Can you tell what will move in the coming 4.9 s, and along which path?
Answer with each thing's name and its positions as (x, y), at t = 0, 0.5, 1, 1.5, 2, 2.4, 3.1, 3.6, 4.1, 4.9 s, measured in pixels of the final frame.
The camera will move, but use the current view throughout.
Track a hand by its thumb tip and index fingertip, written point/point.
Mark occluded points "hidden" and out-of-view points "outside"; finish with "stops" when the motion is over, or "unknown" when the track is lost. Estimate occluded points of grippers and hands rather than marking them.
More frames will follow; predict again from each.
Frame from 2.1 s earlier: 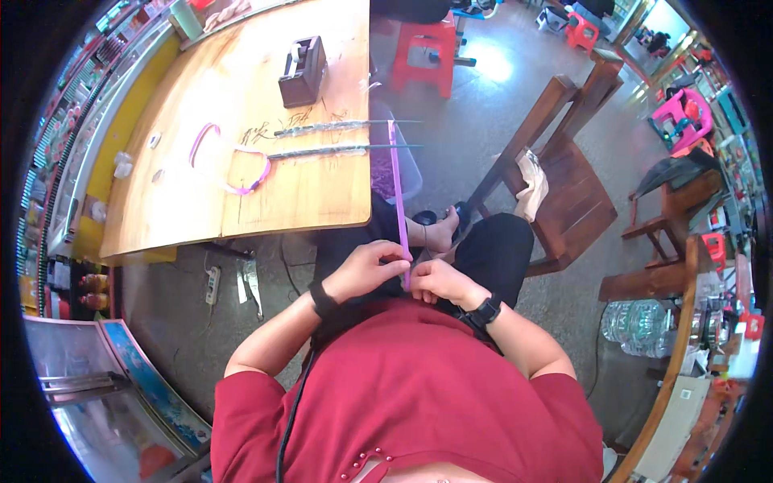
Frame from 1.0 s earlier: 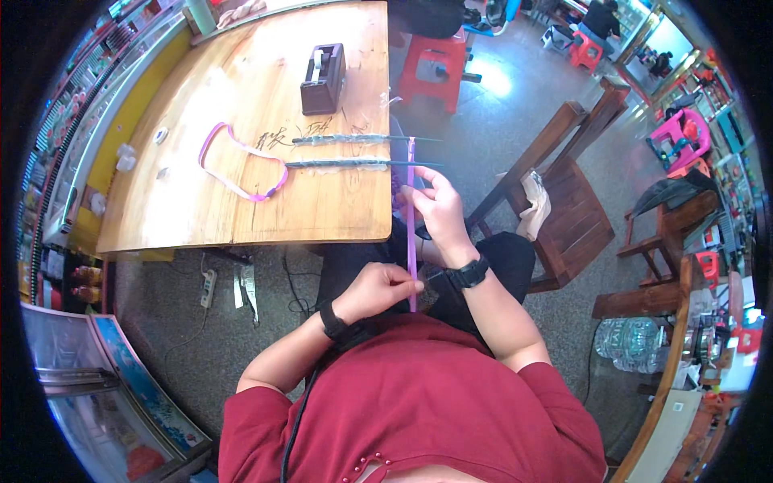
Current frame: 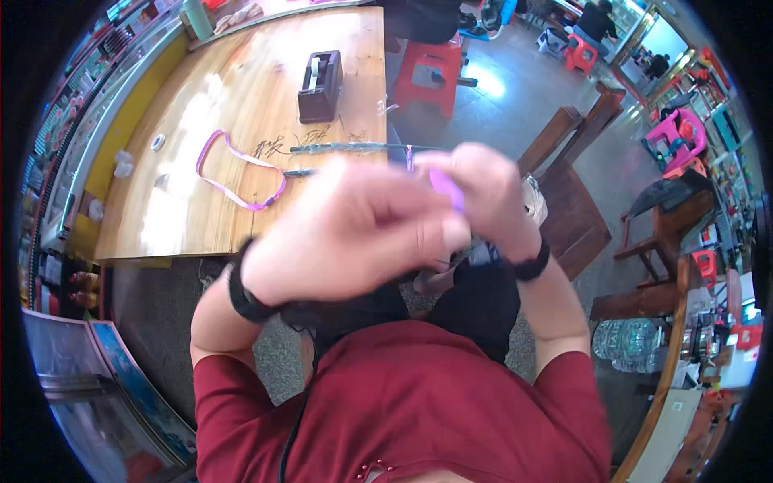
purple ribbon loop: (440, 184) (414, 151) (409, 169) (412, 175) (409, 176) (413, 206) (414, 142) (417, 145) (419, 199) (418, 174)
left hand: (441, 221)/(442, 209) (415, 132)/(411, 127) (408, 156)/(410, 151) (411, 150)/(408, 147) (410, 151)/(408, 147) (410, 150)/(408, 147) (404, 147)/(401, 146) stops
right hand: (432, 179)/(426, 158) (417, 108)/(410, 106) (407, 155)/(403, 165) (417, 191)/(414, 194) (405, 211)/(405, 208) (419, 267)/(414, 261) (419, 108)/(411, 102) (424, 116)/(417, 109) (424, 260)/(422, 257) (439, 205)/(430, 187)

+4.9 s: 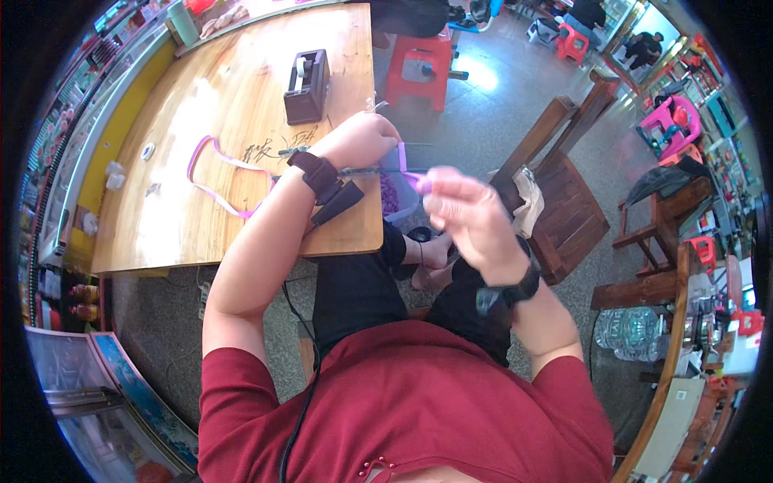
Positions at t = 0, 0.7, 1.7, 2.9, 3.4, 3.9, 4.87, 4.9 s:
purple ribbon loop: (407, 171) (403, 144) (404, 160) (402, 164) (402, 159) (401, 160) (413, 164) (412, 165)
left hand: (392, 142)/(390, 142) (388, 142)/(390, 143) (397, 143)/(392, 145) (397, 146)/(393, 147) (397, 160)/(384, 178) (405, 166)/(401, 184) (408, 173)/(410, 196) (409, 172)/(410, 196)
right hand: (430, 203)/(420, 185) (400, 109)/(399, 102) (407, 159)/(397, 143) (401, 181)/(399, 182) (404, 179)/(399, 181) (415, 153)/(414, 164) (303, 72)/(307, 75) (303, 72)/(307, 75)

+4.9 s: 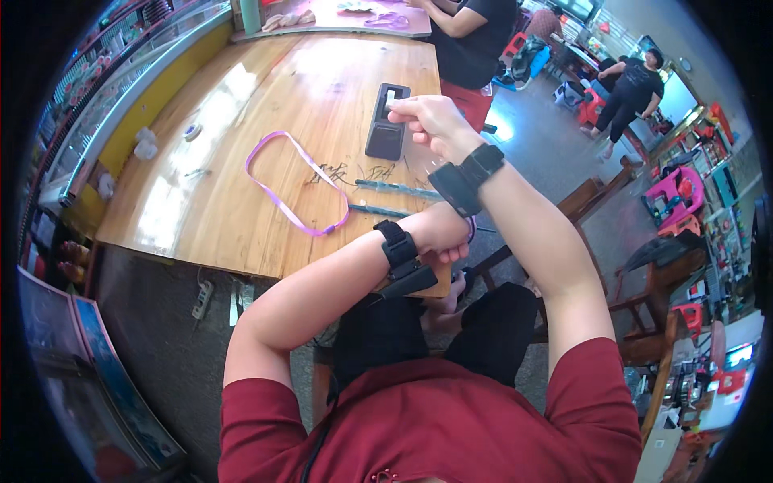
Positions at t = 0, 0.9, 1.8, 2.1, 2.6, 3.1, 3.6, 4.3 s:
right hand: (392, 106)/(393, 110) (468, 208)/(471, 215) (468, 214)/(488, 217) (478, 205)/(490, 206) (465, 217)/(460, 214) (491, 200)/(484, 200) (475, 217)/(464, 219) (458, 216)/(442, 216)

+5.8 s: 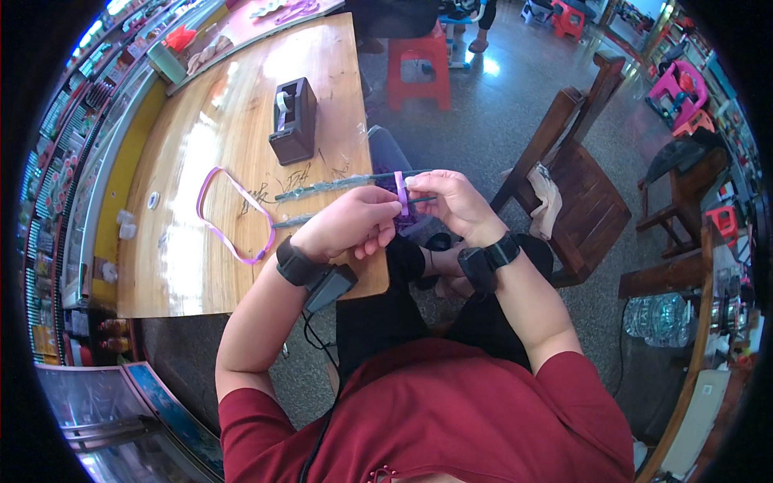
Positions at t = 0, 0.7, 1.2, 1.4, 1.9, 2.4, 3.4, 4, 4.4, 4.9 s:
purple ribbon loop: (401, 194) (400, 193) (455, 195) hidden hidden hidden hidden hidden hidden hidden
purple ribbon loop: (234, 216) (234, 216) (234, 216) (234, 216) (235, 213) (291, 251) (423, 172) (399, 187) (405, 215) (410, 229)
left hand: (397, 206)/(400, 222) (399, 206)/(404, 214) (394, 196)/(402, 190) (384, 191)/(396, 184) (260, 251)/(257, 245) (320, 273)/(315, 275) (386, 166)/(387, 162) (382, 189)/(400, 172) (381, 184)/(397, 169) (383, 186)/(393, 171)
right hand: (414, 179)/(411, 185) (407, 178)/(395, 184) (459, 184)/(448, 188) (423, 188)/(417, 185) (430, 214)/(425, 209) (372, 274)/(366, 222) (431, 161)/(411, 154) (405, 194)/(396, 190) (414, 247)/(410, 256) (419, 284)/(418, 294)

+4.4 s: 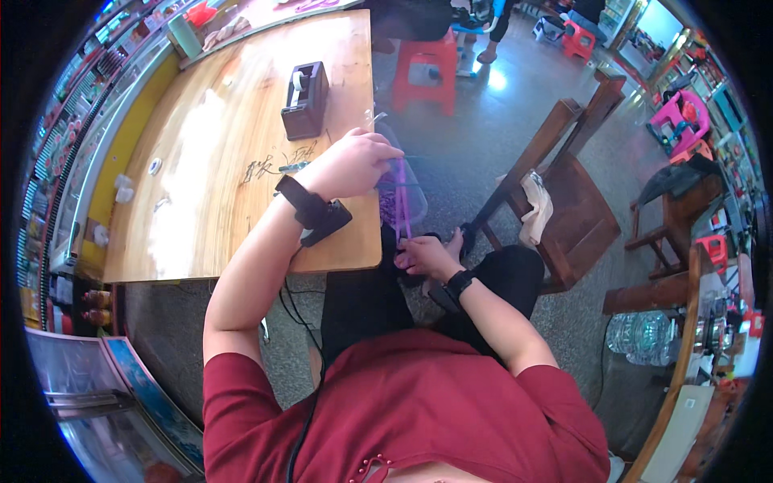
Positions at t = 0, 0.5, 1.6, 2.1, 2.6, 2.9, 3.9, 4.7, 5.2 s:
purple ribbon loop: (401, 205) (405, 220) (406, 225) (408, 226) (407, 234) (408, 236) (407, 239) (411, 252) (406, 239)
left hand: (384, 168)/(400, 157) (385, 170)/(396, 158) (409, 291)/(397, 294) (411, 299)/(395, 302) (411, 297)/(410, 291) (411, 305)/(404, 306) (417, 309)/(411, 309) (416, 357)/(417, 350) (400, 334)/(415, 294)
right hand: (407, 240)/(401, 249) (408, 277)/(406, 286) (406, 305)/(407, 313) (406, 294)/(405, 307) (403, 313)/(406, 326) (420, 269)/(418, 272) (400, 176)/(393, 182) (404, 187)/(398, 192) (413, 233)/(400, 208)

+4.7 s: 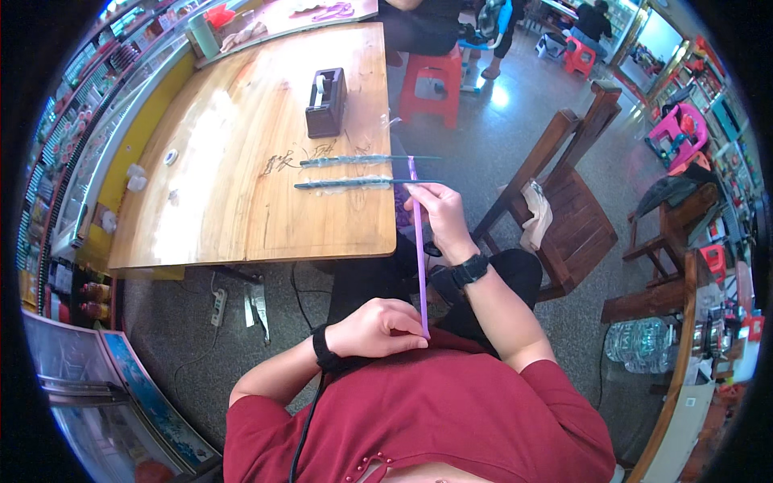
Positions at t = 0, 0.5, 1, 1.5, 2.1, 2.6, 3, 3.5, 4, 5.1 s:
purple ribbon loop: (419, 244) (422, 217) (407, 142) (411, 174) (408, 179) (409, 208) (415, 210) (414, 153) (409, 160) (410, 177)
left hand: (423, 345)/(424, 338) (421, 294)/(432, 261) (409, 128)/(408, 128) (409, 158)/(404, 159) (406, 157)/(403, 158) (407, 156)/(403, 156) (407, 156)/(404, 158) (400, 145)/(399, 142) (398, 137)/(396, 136) (408, 160)/(404, 161)
right hand: (413, 185)/(406, 191) (424, 222)/(413, 196) (402, 111)/(402, 108) (410, 177)/(415, 191) (409, 201)/(409, 193) (405, 259)/(401, 253) (418, 274)/(408, 261) (416, 120)/(410, 113) (404, 132)/(400, 129) (415, 187)/(412, 183)

